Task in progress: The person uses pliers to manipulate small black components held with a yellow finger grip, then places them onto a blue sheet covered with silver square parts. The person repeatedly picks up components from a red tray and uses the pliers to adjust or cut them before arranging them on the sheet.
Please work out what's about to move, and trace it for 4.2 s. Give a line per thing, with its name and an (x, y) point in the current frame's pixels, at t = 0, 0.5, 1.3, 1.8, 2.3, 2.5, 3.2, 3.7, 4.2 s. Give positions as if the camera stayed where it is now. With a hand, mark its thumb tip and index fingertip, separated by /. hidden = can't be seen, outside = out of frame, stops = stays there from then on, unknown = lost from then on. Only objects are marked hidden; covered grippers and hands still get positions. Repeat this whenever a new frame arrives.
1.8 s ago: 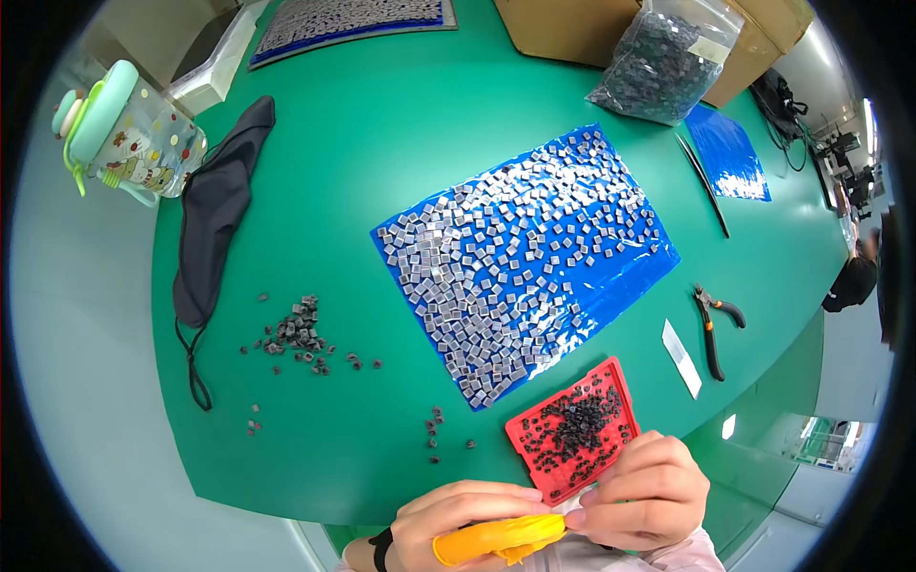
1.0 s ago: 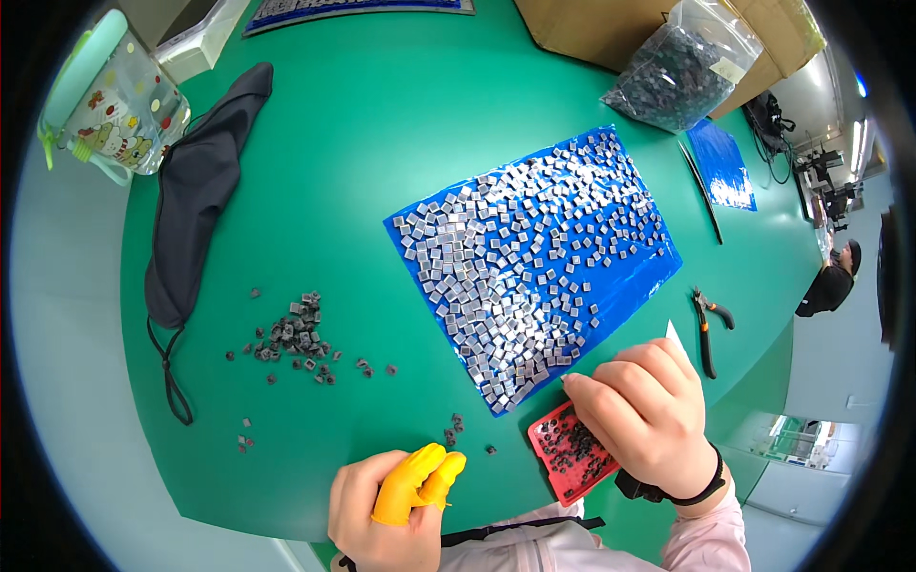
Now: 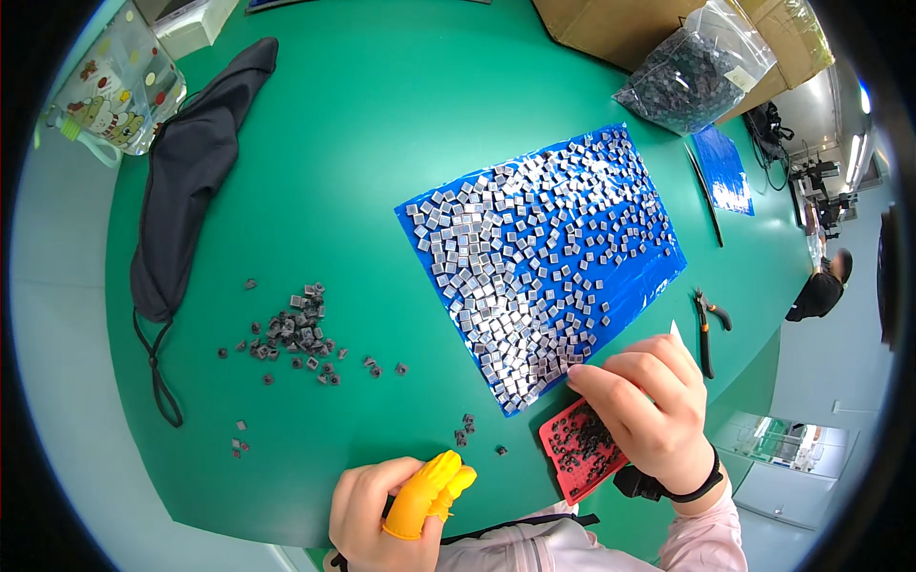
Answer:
orange and black pliers: (706, 319) (706, 319) (706, 319) (706, 319) (700, 322) (720, 323) (648, 470) (654, 475) (653, 482)
small black and silver component: hidden hidden hidden hidden hidden hidden (560, 499) (577, 500) (586, 513)
left hand: (454, 479)/(426, 473) (448, 470)/(431, 469) (452, 494)/(433, 484) (498, 531)/(492, 515) (545, 508)/(540, 500) (532, 499)/(527, 491) (530, 492)/(506, 461) (551, 494)/(531, 466) (581, 518)/(579, 499)
right hand: (596, 404)/(581, 370) (614, 416)/(576, 379) (635, 390)/(618, 349) (666, 392)/(699, 336) (696, 350)/(713, 307) (717, 345)/(717, 321) (604, 488)/(639, 442) (602, 484)/(648, 446) (607, 488)/(641, 459)

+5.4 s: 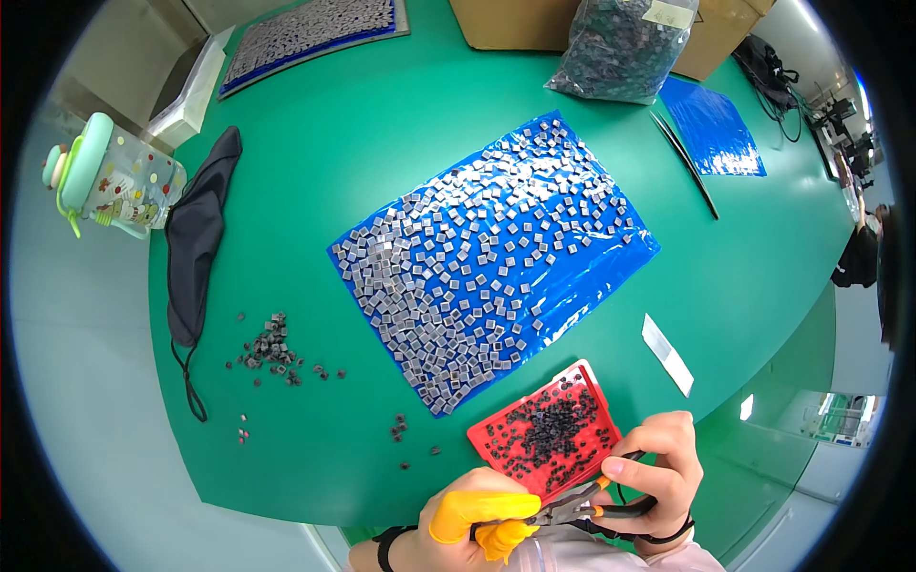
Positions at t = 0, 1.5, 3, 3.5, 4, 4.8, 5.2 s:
orange and black pliers: (598, 499) (592, 507) (612, 457) (621, 453) (722, 320) (705, 317) (705, 317)
small black and silver component: (531, 519) (521, 529) (503, 528) (508, 523) (513, 519) (545, 543) (540, 462)
left hand: (523, 521)/(511, 496) (503, 526)/(494, 505) (480, 502)/(480, 504) (513, 488)/(507, 470) (498, 517)/(489, 494) (532, 543)/(537, 524) (449, 507)/(434, 486)
right hand: (571, 500)/(604, 468) (563, 510)/(597, 480) (611, 461)/(630, 430) (633, 463)/(643, 433) (712, 341)/(743, 311) (550, 544)/(543, 543) (551, 491)/(536, 490)

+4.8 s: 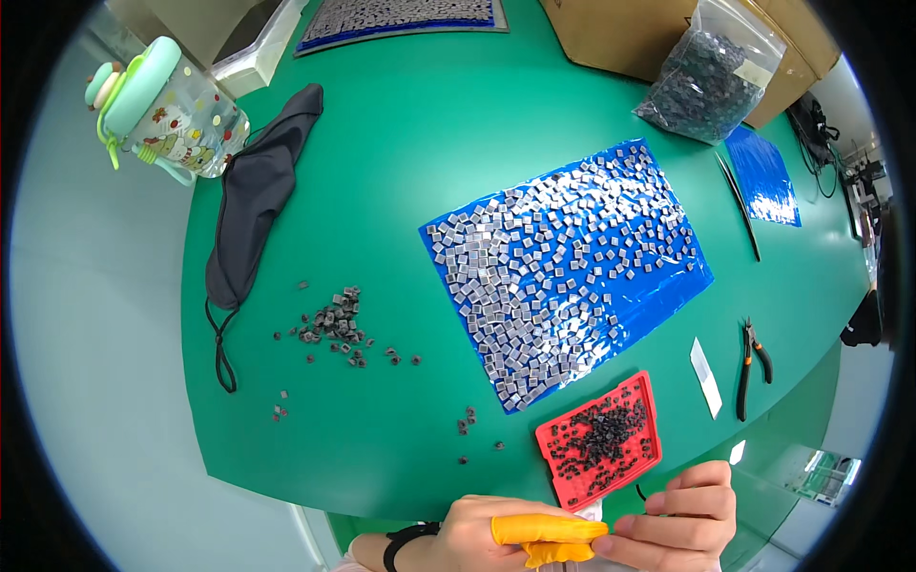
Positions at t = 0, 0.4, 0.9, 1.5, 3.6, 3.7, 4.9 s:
small black and silver component: (593, 542) (600, 462) (598, 362) (593, 358) (593, 367) (593, 368) (584, 375)
left hand: (573, 544)/(583, 524) (496, 504)/(489, 482) (458, 480)/(447, 468) (464, 477)/(442, 466) stops
right hand: (599, 543)/(602, 539) (606, 491)/(600, 488) (623, 391)/(612, 363) (621, 387)/(605, 357) (618, 403)/(602, 369) stops

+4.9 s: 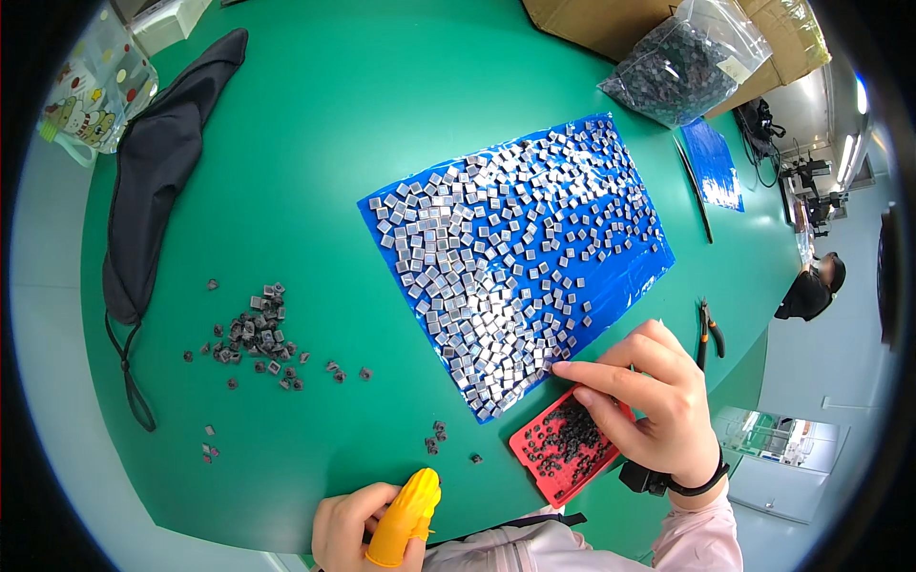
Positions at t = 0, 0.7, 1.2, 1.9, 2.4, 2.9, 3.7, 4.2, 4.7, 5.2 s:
right hand: (586, 395)/(569, 364) (581, 409)/(553, 373) (559, 421)/(533, 390) (557, 427)/(536, 393) (556, 432)/(535, 401) (565, 421)/(546, 391) (560, 433)/(536, 396) (561, 433)/(536, 395) (560, 449)/(519, 417) (554, 448)/(520, 418)

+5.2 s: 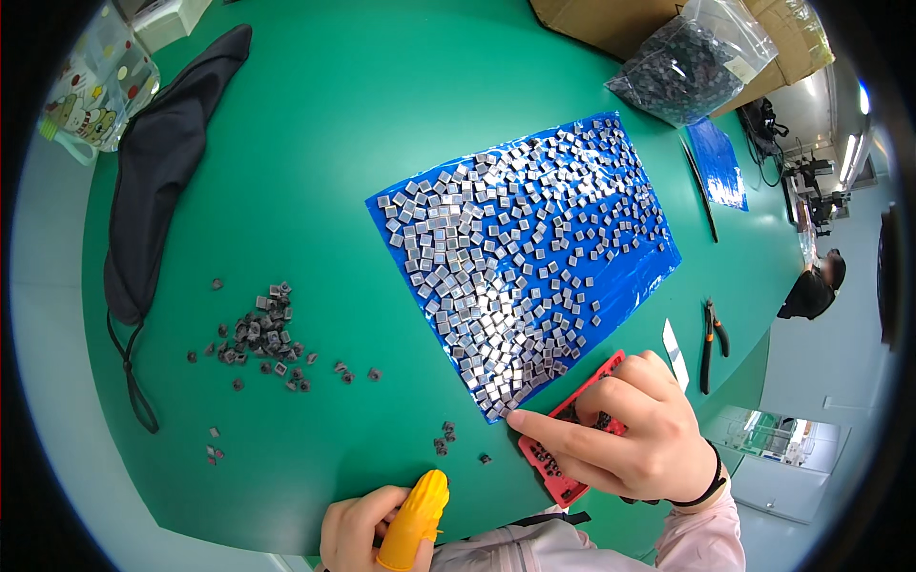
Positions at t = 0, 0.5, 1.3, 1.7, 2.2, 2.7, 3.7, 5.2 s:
left hand: (436, 494)/(414, 492) (438, 496)/(414, 492) (457, 492)/(414, 489) (456, 491)/(413, 490) (451, 492)/(413, 490) (454, 492)/(416, 491) (455, 493)/(419, 490) (465, 495)/(417, 491)
right hand: (561, 447)/(528, 417) (570, 449)/(521, 412) (589, 416)/(559, 381) (582, 415)/(554, 380) (580, 414)/(553, 375) (575, 411)/(550, 373) (597, 414)/(574, 379) (591, 405)/(565, 368)

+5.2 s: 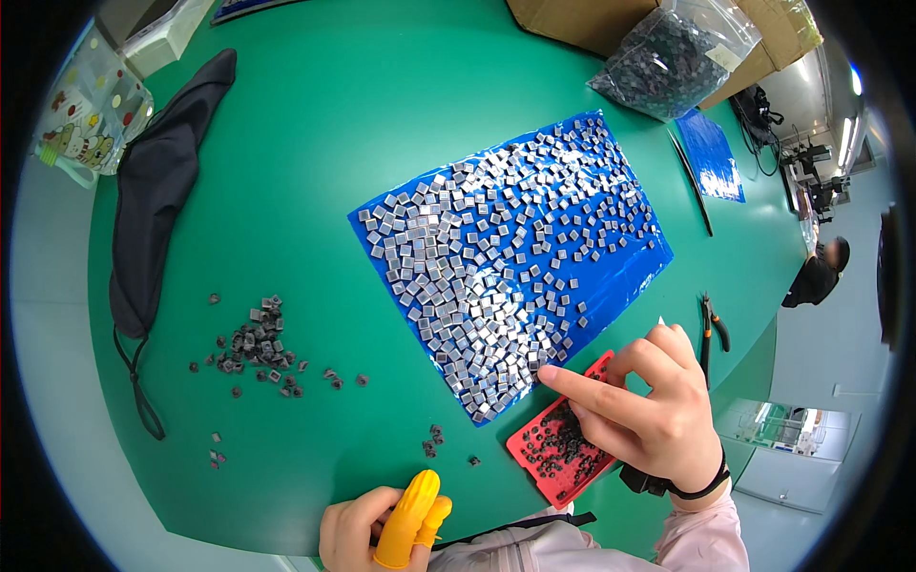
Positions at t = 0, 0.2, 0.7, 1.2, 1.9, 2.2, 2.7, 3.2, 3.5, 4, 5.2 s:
orange and black pliers: (710, 325) (710, 325) (710, 325) (710, 325) (710, 325) (713, 331) (653, 483) (625, 483) (634, 483) (625, 490) (660, 478)
small black component: hidden hidden hidden (433, 478) (433, 478) (486, 492) (562, 504) (559, 506) (561, 504) (566, 512) hidden
left hand: (458, 497)/(409, 492) (456, 497)/(413, 493) (447, 499)/(417, 492) (433, 512)/(414, 491) (421, 481)/(409, 464) (417, 478)/(409, 465) (534, 504)/(517, 476) (517, 501)/(486, 459) (519, 509)/(494, 468) (552, 512)/(542, 494) (564, 509)/(558, 468)
right hand: (584, 406)/(552, 370) (584, 407)/(552, 372) (586, 402)/(557, 363) (612, 393)/(589, 352) (695, 339)/(723, 297) (699, 352)/(717, 320) (615, 491)/(638, 449) (586, 492)/(608, 451) (593, 496)/(617, 455) (582, 495)/(611, 463) (612, 481)/(646, 450)

